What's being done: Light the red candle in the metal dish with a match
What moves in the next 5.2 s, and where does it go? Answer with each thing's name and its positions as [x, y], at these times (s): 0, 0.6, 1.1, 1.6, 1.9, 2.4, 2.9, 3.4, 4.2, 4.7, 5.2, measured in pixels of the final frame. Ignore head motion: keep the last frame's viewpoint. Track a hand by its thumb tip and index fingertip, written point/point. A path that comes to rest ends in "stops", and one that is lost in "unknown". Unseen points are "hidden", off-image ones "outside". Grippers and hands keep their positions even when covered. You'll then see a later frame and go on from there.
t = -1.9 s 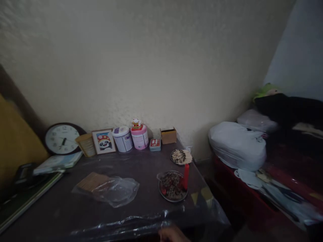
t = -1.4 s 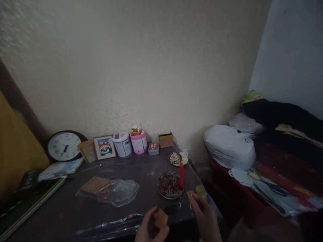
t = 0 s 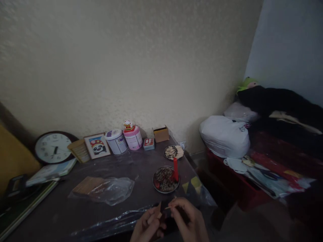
brown cardboard matchbox: [159, 209] [159, 211] [158, 213] [144, 203] [129, 201] [127, 200] [127, 200] [126, 200] [124, 198] [118, 197] [124, 196]
wooden matchstick: [168, 208] [168, 210] [166, 214] [171, 198] [174, 195] [176, 194] [175, 195] [174, 196] [169, 197] [165, 179] [163, 178]
right hand: [174, 207]/[171, 209] [174, 212]/[170, 214] [173, 218]/[169, 220] [177, 196]/[175, 200] [181, 190]/[178, 198] [181, 191]/[178, 197] [179, 191]/[177, 195] [179, 192]/[177, 195] [174, 194]/[174, 202] [170, 178]/[170, 184] [167, 178]/[167, 180]

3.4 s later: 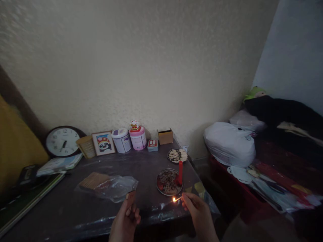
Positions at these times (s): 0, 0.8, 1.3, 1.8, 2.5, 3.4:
brown cardboard matchbox: [131, 199] [129, 196] [124, 195] [129, 195] stops
wooden matchstick: [178, 199] [173, 200] [169, 182] [167, 181] [165, 182] [163, 182]
right hand: [183, 196]/[181, 199] [179, 197]/[178, 206] [175, 181]/[174, 187] [172, 180]/[171, 183] [170, 182]/[168, 186] [167, 182]/[166, 185]

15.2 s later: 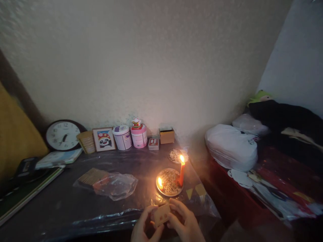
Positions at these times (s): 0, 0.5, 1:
right hand: [168, 217]/[166, 203] [166, 213]/[169, 216] [173, 204]/[174, 210]

